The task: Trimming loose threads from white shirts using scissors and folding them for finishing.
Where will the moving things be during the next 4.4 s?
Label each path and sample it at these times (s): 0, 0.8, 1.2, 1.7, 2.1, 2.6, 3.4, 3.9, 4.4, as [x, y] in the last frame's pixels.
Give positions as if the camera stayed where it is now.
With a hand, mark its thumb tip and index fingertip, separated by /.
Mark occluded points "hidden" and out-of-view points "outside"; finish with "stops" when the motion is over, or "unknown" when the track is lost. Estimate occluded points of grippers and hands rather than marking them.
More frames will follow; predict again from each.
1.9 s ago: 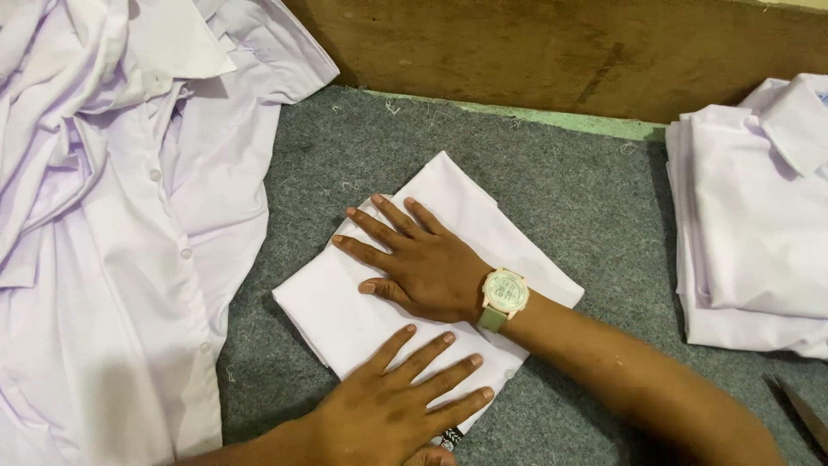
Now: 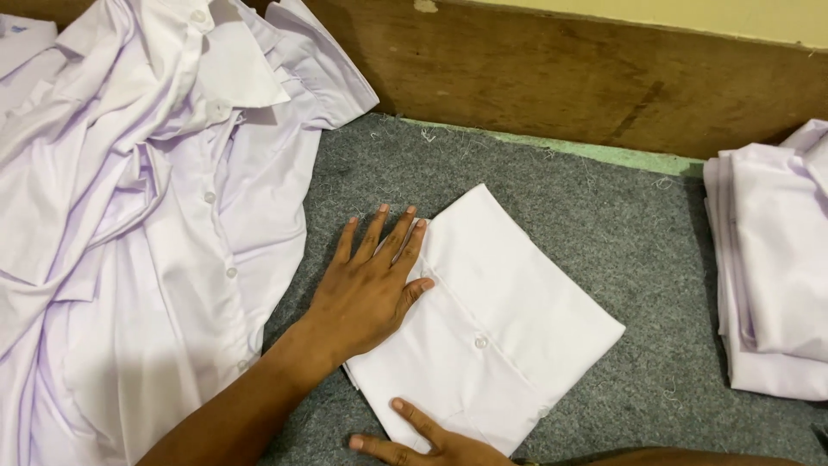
left hand: [430, 283]/[424, 225] [526, 316]/[521, 237] [522, 250]/[499, 198] [489, 211]/[491, 178] [490, 210]/[496, 199] [491, 205]/[491, 202] [532, 239]/[534, 238] [532, 235]/[524, 240] [536, 244]/[526, 245]
right hand: outside [394, 456]/[356, 436] [383, 446]/[356, 435] [498, 336]/[489, 285] [577, 285]/[574, 286] [603, 316]/[604, 329] [607, 308]/[607, 329] [603, 306]/[607, 331] [596, 305]/[620, 337]

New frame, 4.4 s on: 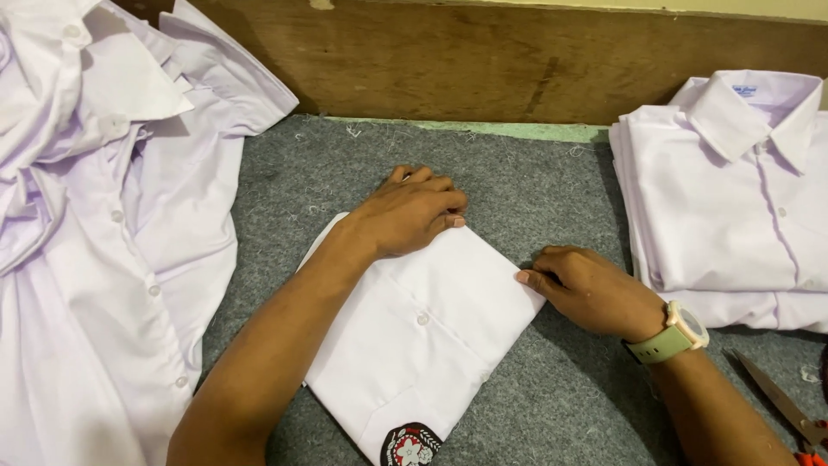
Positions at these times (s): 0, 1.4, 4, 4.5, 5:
left hand: [461, 221]/[454, 224] [430, 204]/[414, 170] unknown
right hand: [521, 270]/[548, 297] [507, 264]/[520, 264] [445, 329]/[438, 270] stops

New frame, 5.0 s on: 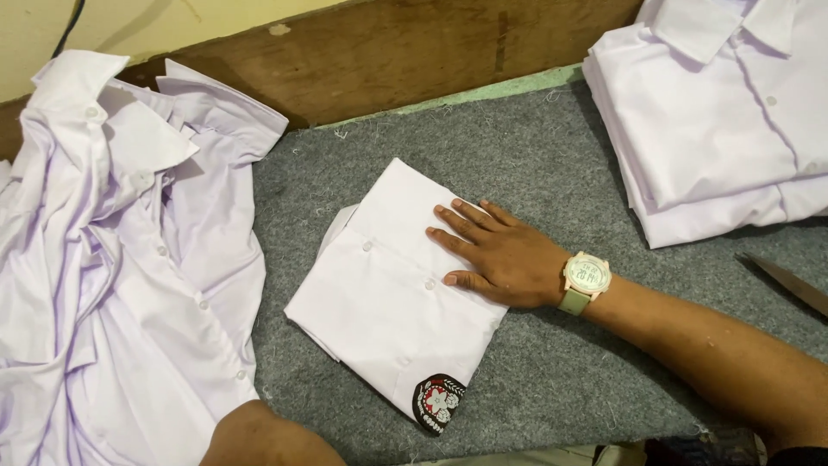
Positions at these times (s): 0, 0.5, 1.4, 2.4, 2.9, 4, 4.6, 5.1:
folded white shirt with badge and flag patch: [406, 290] [406, 290] [406, 290] [416, 289] [406, 276] [454, 222] stops
left hand: outside [56, 344]/[58, 331] [288, 146]/[274, 118] [318, 305]/[312, 310] [309, 286]/[310, 271] [388, 316]/[380, 281] [388, 310]/[389, 298] [391, 316]/[391, 309]
right hand: [444, 281]/[434, 236] [445, 279]/[434, 233] [447, 278]/[430, 232] [414, 193]/[428, 187] [404, 183]/[417, 179] [544, 287]/[524, 256] [564, 260]/[559, 248] [561, 282]/[552, 262]

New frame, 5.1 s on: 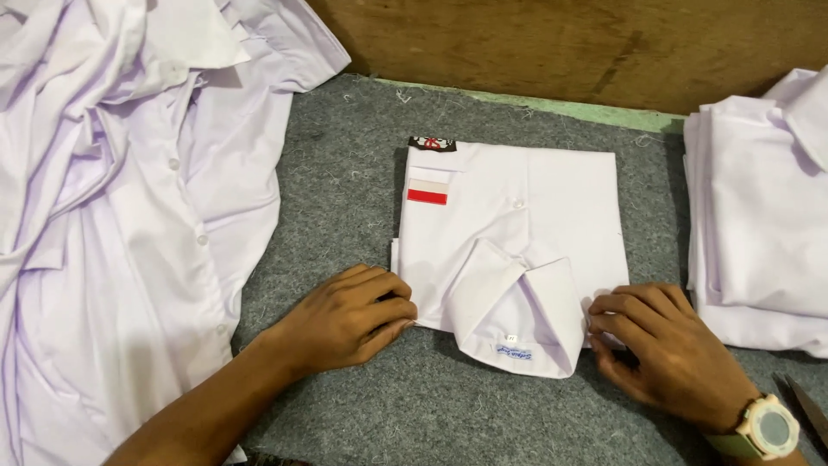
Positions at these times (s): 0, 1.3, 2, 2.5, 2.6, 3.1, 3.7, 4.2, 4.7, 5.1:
left hand: [409, 323]/[411, 316] [409, 313]/[409, 311] [409, 304]/[404, 278] [456, 162]/[447, 132] [461, 159]/[451, 139] [450, 150]/[440, 151] [412, 141]/[419, 146] [405, 159]/[422, 139] [410, 157]/[419, 135] [406, 143]/[422, 139]
right hand: [591, 344]/[591, 322] [609, 344]/[617, 340] [612, 319]/[617, 304] [506, 289]/[490, 261] [500, 284]/[492, 276] [501, 294]/[488, 278] [617, 196]/[616, 175] [626, 184]/[615, 157] [614, 154]/[603, 142] [601, 157]/[596, 146]

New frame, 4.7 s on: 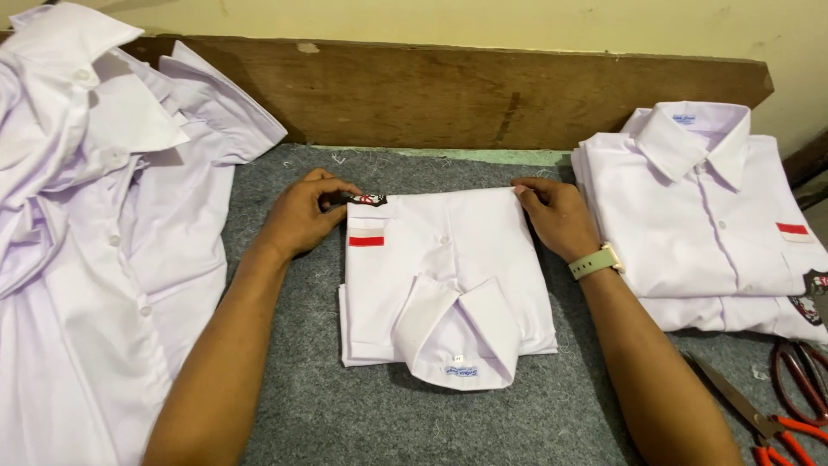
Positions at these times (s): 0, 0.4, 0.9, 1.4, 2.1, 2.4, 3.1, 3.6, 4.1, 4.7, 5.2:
left hand: [350, 211]/[356, 191] [344, 199]/[358, 194] [355, 210]/[348, 197] [434, 230]/[442, 202] [403, 206]/[415, 188] [364, 204]/[367, 204] [354, 206]/[352, 208] [335, 259]/[333, 254] [341, 292]/[346, 278] [346, 284]/[339, 280] [359, 281]/[352, 289]
right hand: [522, 188]/[513, 180] [513, 191]/[509, 183] [509, 199]/[503, 188] [461, 234]/[454, 205] [454, 239]/[452, 214] [435, 258]/[430, 228] [436, 259]/[430, 229] [403, 327]/[393, 303] [382, 348]/[391, 339] [378, 359]/[380, 358] [376, 359]/[377, 361]

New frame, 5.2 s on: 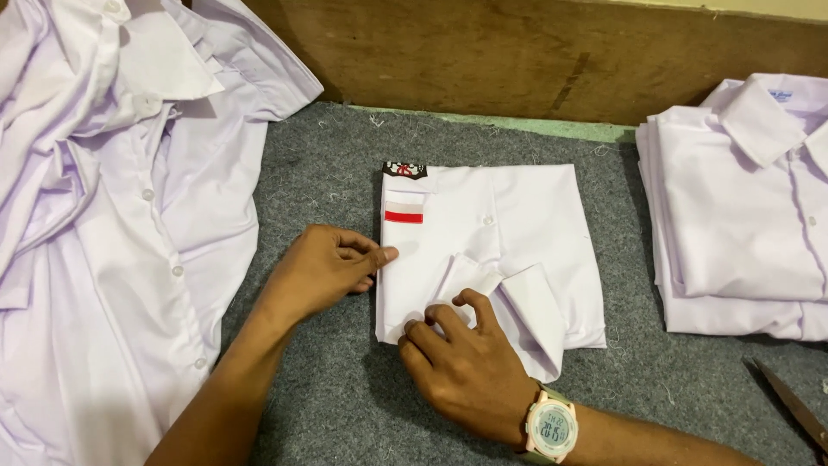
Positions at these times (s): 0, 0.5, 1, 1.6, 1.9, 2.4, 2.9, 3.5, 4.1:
left hand: [396, 254]/[386, 261] [393, 262]/[384, 255] [389, 259]/[385, 248] [405, 265]/[389, 221] [448, 329]/[450, 263] [440, 383]/[448, 267] [411, 345]/[418, 260] [397, 333]/[376, 320] [356, 228]/[356, 220]
right hand: [412, 338]/[413, 339] [520, 289]/[524, 271] [574, 278]/[600, 308] [580, 284]/[602, 267] [559, 298]/[561, 282] [557, 309]/[564, 276] [577, 287]/[584, 234] [468, 189]/[472, 168] [526, 182]/[535, 184]

